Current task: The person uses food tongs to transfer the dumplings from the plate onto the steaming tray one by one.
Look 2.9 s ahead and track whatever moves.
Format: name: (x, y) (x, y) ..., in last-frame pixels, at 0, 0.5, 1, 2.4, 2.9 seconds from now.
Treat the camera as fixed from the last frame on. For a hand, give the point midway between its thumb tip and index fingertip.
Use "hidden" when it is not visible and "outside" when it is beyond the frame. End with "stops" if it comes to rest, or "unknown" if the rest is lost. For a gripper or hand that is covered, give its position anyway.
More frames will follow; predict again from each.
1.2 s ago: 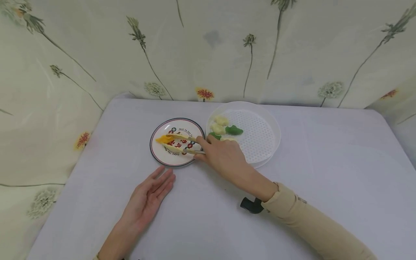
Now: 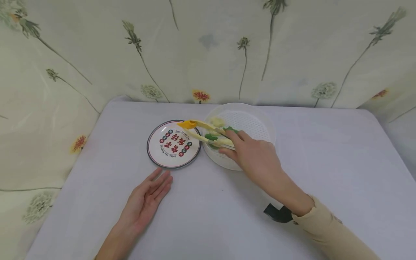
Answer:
food tongs with pale yellow tips: (214, 136) (238, 131) (251, 130) (243, 135) (210, 150)
orange dumpling: (187, 125) (213, 115) (231, 115) (231, 120) (231, 120)
right hand: (230, 144) (254, 140) (266, 141) (257, 144) (227, 157)

